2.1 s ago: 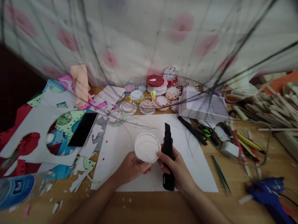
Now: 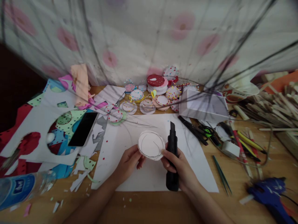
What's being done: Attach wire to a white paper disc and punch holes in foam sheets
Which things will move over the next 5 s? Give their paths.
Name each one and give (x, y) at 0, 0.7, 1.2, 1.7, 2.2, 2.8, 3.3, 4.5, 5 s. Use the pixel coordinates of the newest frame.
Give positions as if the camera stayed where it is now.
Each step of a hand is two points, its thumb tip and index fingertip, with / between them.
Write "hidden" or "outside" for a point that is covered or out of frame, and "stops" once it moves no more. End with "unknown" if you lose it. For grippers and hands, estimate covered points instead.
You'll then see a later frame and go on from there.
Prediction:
white paper disc with wire loop: (151, 145) (164, 136) (153, 148) (146, 151) (143, 154) (142, 156) (144, 156) hidden (139, 165)
black utility knife: (172, 156) (179, 153) (175, 155) (178, 150) (154, 169) (155, 167) (155, 168) (154, 168) (159, 158)
left hand: (143, 150)/(142, 159) (143, 153)/(142, 157) (134, 142)/(130, 155) (143, 151)/(145, 146) (144, 149)/(146, 153) (144, 153)/(146, 154) (146, 153)/(149, 155) unknown
right hand: (162, 149)/(165, 150) (173, 142)/(175, 144) (165, 151)/(166, 149) (178, 149)/(168, 148) (153, 177)/(152, 164) (153, 175)/(151, 161) (152, 177)/(150, 162) (152, 175)/(152, 162) (156, 164)/(157, 156)

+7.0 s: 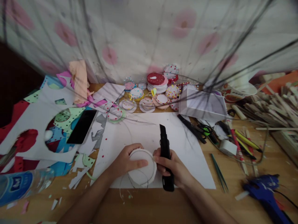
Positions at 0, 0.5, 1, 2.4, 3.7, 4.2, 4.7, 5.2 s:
white paper disc with wire loop: (142, 168) (136, 154) (133, 151) (133, 151) (133, 152) (141, 168) stops
black utility knife: (166, 157) (167, 154) (158, 155) (157, 158) (169, 159) (167, 159) (166, 160) (167, 162)
left hand: (149, 163)/(143, 157) (141, 147)/(138, 144) (136, 144)/(134, 141) (137, 144)/(136, 142) (138, 145)/(136, 142) (149, 161)/(145, 157) stops
right hand: (154, 157)/(157, 160) (161, 146)/(161, 144) (158, 161)/(152, 143) (159, 164)/(151, 147) (160, 156)/(156, 148) (153, 158)/(157, 154) stops

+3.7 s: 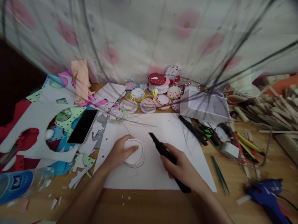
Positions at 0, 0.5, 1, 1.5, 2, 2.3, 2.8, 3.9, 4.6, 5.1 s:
white paper disc with wire loop: (134, 152) (141, 169) (141, 169) (141, 170) (141, 170) (139, 166) (136, 148) (149, 150) (140, 155) (142, 158)
black utility knife: (169, 160) (167, 161) (167, 161) (167, 164) (167, 164) (170, 163) (173, 157) (168, 159) (175, 147) (169, 150)
left hand: (138, 145)/(136, 143) (150, 162)/(146, 158) (149, 163)/(147, 157) (149, 164)/(147, 159) (149, 165)/(146, 158) (146, 158)/(143, 154) (134, 141)/(138, 137) (143, 168)/(153, 144) (135, 165)/(150, 141) (138, 145)/(154, 162)
right hand: (160, 157)/(156, 149) (153, 159)/(158, 154) (155, 157)/(157, 154) (155, 159)/(158, 154) (157, 160)/(159, 153) (161, 158)/(164, 152) (163, 147)/(165, 147) (157, 150)/(160, 148) (167, 148)/(169, 143) (167, 150)/(163, 150)

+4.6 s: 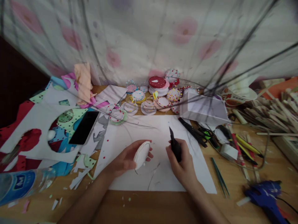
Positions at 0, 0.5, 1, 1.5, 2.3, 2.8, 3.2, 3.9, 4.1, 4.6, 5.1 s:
white paper disc with wire loop: (142, 155) (143, 159) (150, 172) (153, 165) (137, 160) (139, 161) (138, 162) (138, 162) (137, 162) (138, 161) (140, 157)
black utility knife: (176, 147) (170, 151) (167, 160) (171, 157) (164, 160) (162, 165) (162, 165) (163, 163) (163, 163) (164, 161) (164, 157)
left hand: (137, 165)/(151, 142) (139, 146)/(155, 162) (144, 151)/(141, 166) (145, 158)/(147, 157) (134, 145)/(137, 143) (134, 147)/(138, 144) (135, 147)/(138, 145) (135, 147)/(139, 145) (135, 147)/(138, 145) (135, 147)/(137, 144) (135, 145)/(138, 142)
right hand: (168, 149)/(169, 144) (168, 151)/(163, 150) (155, 156)/(157, 156) (159, 152)/(161, 152) (160, 167)/(160, 159) (156, 173)/(158, 165) (156, 173)/(159, 165) (157, 170)/(160, 163) (157, 171)/(160, 163) (158, 168)/(161, 161) (159, 163)/(161, 157)

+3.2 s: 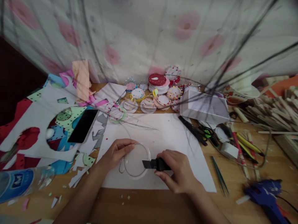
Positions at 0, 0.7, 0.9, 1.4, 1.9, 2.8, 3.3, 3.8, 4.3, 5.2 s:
white paper disc with wire loop: (137, 161) (137, 162) (136, 161) (137, 160) (139, 156) (139, 156) (139, 156) (143, 159) (145, 164) (100, 162)
black utility knife: (161, 164) (162, 162) (162, 162) (163, 160) (163, 156) (164, 156) (165, 154) (178, 155) (170, 161) (158, 155)
left hand: (134, 146)/(137, 144) (134, 146)/(138, 144) (134, 146)/(137, 144) (134, 146)/(136, 143) (134, 144)/(137, 141) (134, 144)/(137, 141) (134, 145)/(137, 141) (137, 147)/(140, 143) (140, 151)/(145, 148) (86, 167)/(85, 161)
right hand: (155, 172)/(158, 164) (156, 170)/(159, 162) (156, 170)/(159, 162) (157, 168)/(161, 160) (158, 162)/(161, 156) (158, 160)/(161, 154) (161, 156)/(163, 152) (165, 148)/(166, 151) (157, 156)/(161, 165) (153, 145)/(149, 144)

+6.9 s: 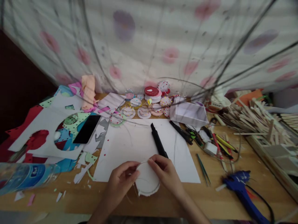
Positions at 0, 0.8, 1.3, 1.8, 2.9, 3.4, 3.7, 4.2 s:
white paper disc with wire loop: (148, 179) (136, 163) (142, 163) (139, 165) stops
blue hot glue gun: (239, 186) (239, 186) (239, 186) (239, 186) (240, 186) (212, 174) (195, 167) (166, 155)
left hand: (141, 171)/(141, 165) (132, 182)/(126, 150) (140, 174)/(139, 153) (139, 177)/(138, 151) (137, 175)/(140, 154) stops
right hand: (150, 159)/(148, 167) (206, 184)/(203, 177) (150, 158)/(147, 151) (149, 155)/(145, 157) (233, 188)/(247, 194) unknown

